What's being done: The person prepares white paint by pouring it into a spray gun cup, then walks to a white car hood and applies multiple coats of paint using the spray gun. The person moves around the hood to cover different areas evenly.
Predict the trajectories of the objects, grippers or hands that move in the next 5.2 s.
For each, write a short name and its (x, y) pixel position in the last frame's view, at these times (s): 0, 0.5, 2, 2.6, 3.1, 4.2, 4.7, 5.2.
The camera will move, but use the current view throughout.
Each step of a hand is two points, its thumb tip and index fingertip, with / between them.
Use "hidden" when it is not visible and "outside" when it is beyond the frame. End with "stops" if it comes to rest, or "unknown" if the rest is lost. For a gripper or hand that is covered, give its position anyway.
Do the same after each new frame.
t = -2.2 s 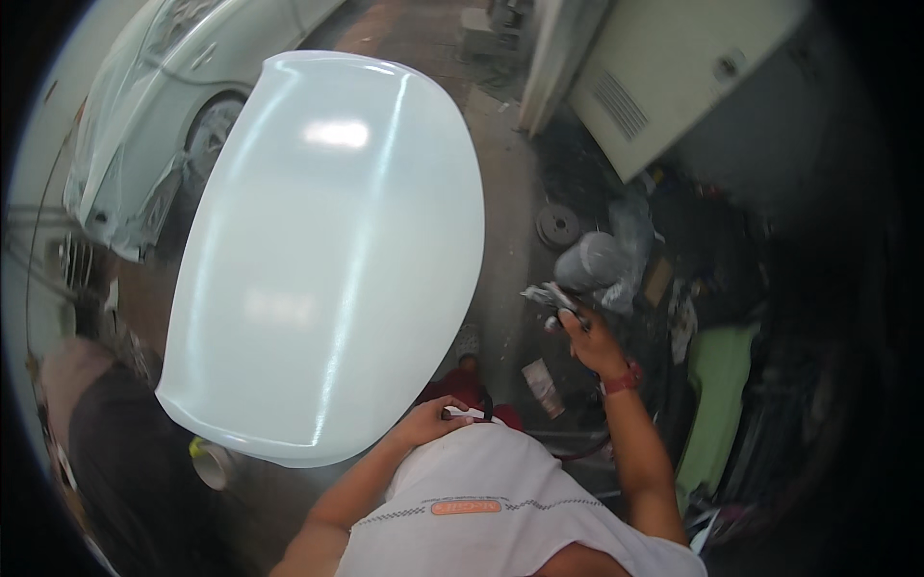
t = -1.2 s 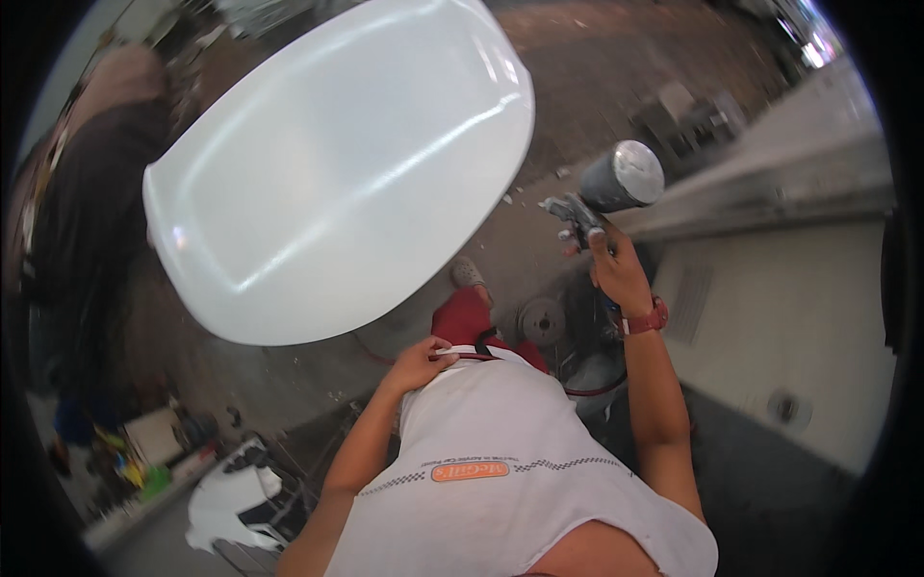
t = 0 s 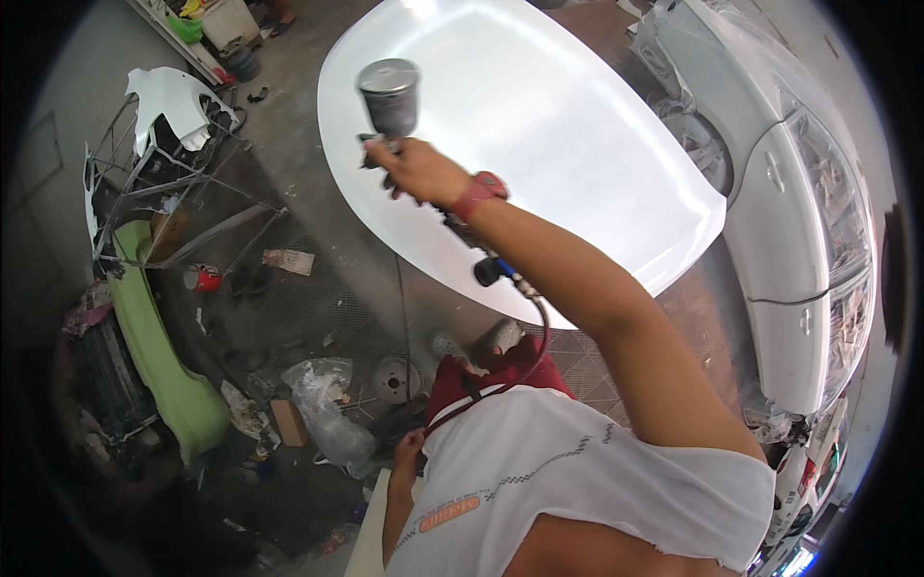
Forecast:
metal spray gun with paint cup: (387, 133) (433, 81) (424, 116) (454, 138) (632, 62) (477, 168) (476, 200) (641, 97)
red air hose: (498, 388) (542, 349) (561, 357) (577, 365) (658, 309) (587, 385) (586, 400) (652, 349)
left hand: (419, 431)/(423, 427) (470, 421)/(464, 419) (489, 450)/(476, 443) (493, 447)/(477, 438) (590, 371)/(568, 363) (494, 452)/(477, 442) (494, 451)/(476, 438) (578, 391)/(561, 377)
right hand: (368, 144)/(383, 171) (408, 83)/(423, 110) (400, 126)/(420, 148) (434, 145)/(453, 165) (623, 58)/(627, 78) (461, 182)/(470, 200) (464, 217)/(479, 231) (631, 98)/(637, 120)

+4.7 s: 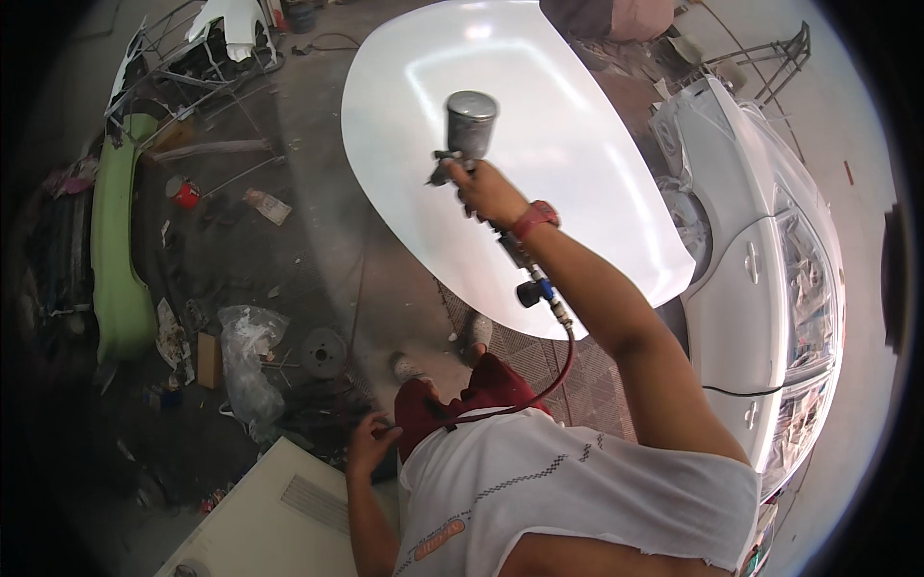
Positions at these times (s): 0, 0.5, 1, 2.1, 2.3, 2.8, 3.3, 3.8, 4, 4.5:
metal spray gun with paint cup: (462, 154) (637, 129) (684, 132) (417, 195) (480, 185) (646, 154) (690, 148) (620, 173) (547, 185) (442, 235)
red air hose: (513, 408) (593, 369) (621, 334) (493, 423) (508, 421) (596, 386) (629, 350) (579, 405) (533, 422) (508, 432)
left hand: (402, 433)/(387, 415) (507, 389)/(492, 372) (545, 366)/(528, 353) (394, 442)/(379, 427) (412, 436)/(397, 419) (513, 399)/(500, 380) (557, 371)/(542, 356) (481, 413)/(469, 395) (440, 432)/(428, 414) (410, 444)/(397, 427)
right hand: (446, 162)/(455, 187) (628, 126)/(629, 148) (669, 128)/(667, 145) (405, 207)/(413, 227) (465, 194)/(469, 215) (635, 154)/(636, 176) (675, 148)/(674, 166) (611, 175)/(610, 198) (533, 194)/(535, 217) (433, 246)/(443, 265)

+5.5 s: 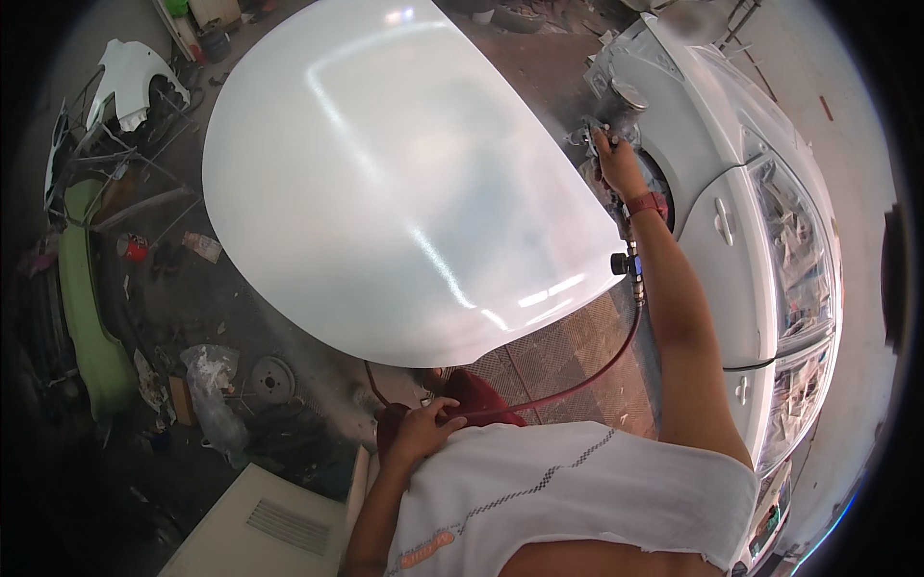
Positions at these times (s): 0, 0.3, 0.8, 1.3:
metal spray gun with paint cup: (612, 127) (618, 142) (402, 243) (275, 320)
red air hose: (557, 395) (555, 401) (468, 457) (424, 468)
left hand: (463, 423)/(453, 404) (461, 428)/(450, 407) (377, 467)/(366, 449) (341, 478)/(329, 460)
right hand: (592, 131)/(595, 156) (594, 144)/(604, 161) (386, 260)/(405, 278) (267, 342)/(295, 345)

